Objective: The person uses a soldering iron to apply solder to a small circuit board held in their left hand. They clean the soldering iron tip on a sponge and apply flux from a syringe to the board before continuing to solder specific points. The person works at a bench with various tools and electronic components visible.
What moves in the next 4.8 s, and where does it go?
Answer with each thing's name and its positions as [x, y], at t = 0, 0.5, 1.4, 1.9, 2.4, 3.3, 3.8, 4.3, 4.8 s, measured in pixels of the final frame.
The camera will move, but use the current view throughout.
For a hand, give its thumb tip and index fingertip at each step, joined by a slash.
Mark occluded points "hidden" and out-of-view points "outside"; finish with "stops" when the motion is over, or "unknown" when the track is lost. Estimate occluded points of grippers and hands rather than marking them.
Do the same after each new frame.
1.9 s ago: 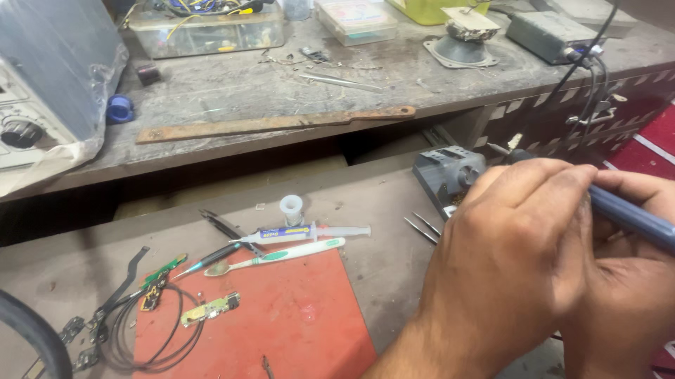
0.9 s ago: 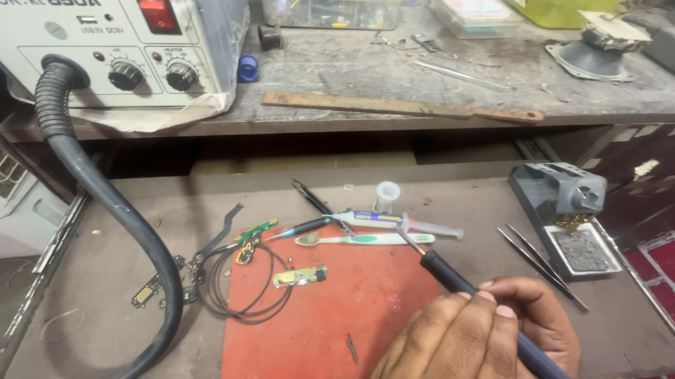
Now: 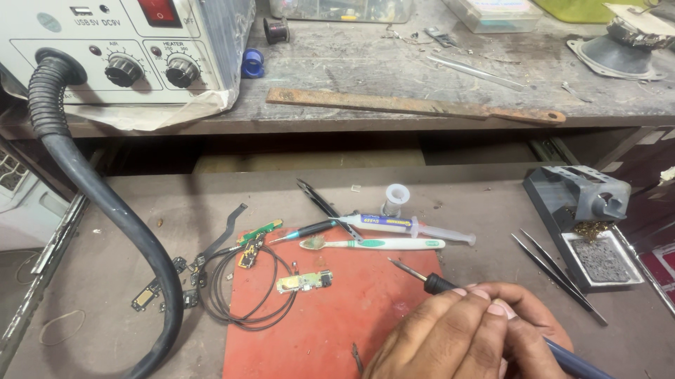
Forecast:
blue and black soldering iron: [551, 348] [546, 347] [511, 337] [510, 331] [541, 324] [506, 329] stops
small pale green and yellow circuit board: [304, 281] [304, 281] [311, 278] [351, 276] [391, 288] stops
left hand: [501, 336]/[495, 304] [497, 354]/[489, 310] [294, 290]/[300, 265] [336, 287]/[340, 261] [378, 292]/[375, 263] [367, 292]/[368, 279] stops
right hand: [505, 308]/[479, 298] [495, 308]/[470, 291] [461, 310]/[443, 291] [454, 314]/[460, 295] [478, 316]/[482, 292] [434, 317]/[436, 296] [434, 317]/[437, 297] [432, 317]/[431, 297] [434, 320]/[431, 297]

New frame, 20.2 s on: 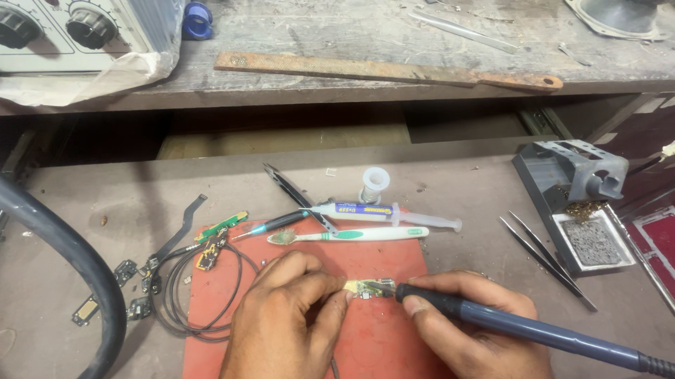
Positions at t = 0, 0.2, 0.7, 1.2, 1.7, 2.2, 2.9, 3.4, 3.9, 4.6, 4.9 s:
blue and black soldering iron: [490, 319] [490, 320] [490, 319] [494, 319] [497, 319] [495, 319] [496, 321] [506, 319] [506, 319] [519, 304] [513, 306]
right hand: [415, 307]/[417, 290] [414, 306]/[418, 289] [414, 306]/[416, 289] [420, 307]/[421, 291] [420, 307]/[422, 290] [420, 308]/[422, 291] [419, 306]/[417, 292] [419, 308]/[422, 284] [420, 306]/[423, 284] [432, 307]/[436, 288] [422, 305]/[426, 288]

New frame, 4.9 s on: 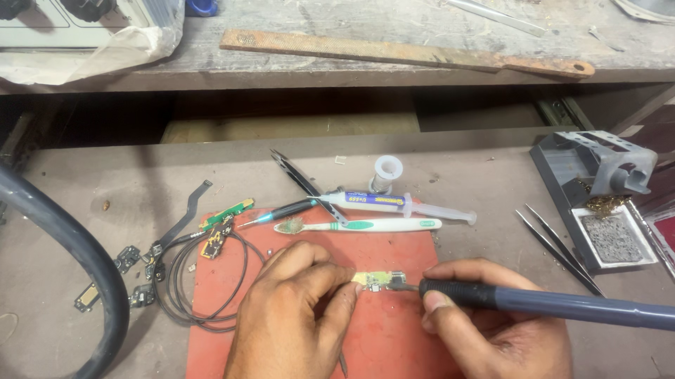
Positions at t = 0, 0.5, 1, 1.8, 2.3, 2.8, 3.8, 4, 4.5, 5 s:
blue and black soldering iron: [527, 302] [514, 307] [505, 307] [505, 308] [535, 308] outside outside outside outside outside
left hand: [350, 287]/[348, 273] [350, 287]/[348, 273] [349, 289]/[347, 275] [349, 290]/[347, 276] [364, 274]/[364, 259] [600, 222]/[590, 218] [638, 170]/[651, 162] [627, 173]/[638, 162] [627, 172]/[648, 156] [627, 171]/[644, 156]
right hand: [432, 299]/[436, 282] [422, 297]/[428, 280] [421, 297]/[426, 279] [420, 298]/[425, 280] [442, 291]/[445, 270] [655, 260]/[660, 242] outside [672, 235]/outside outside [666, 226]/outside

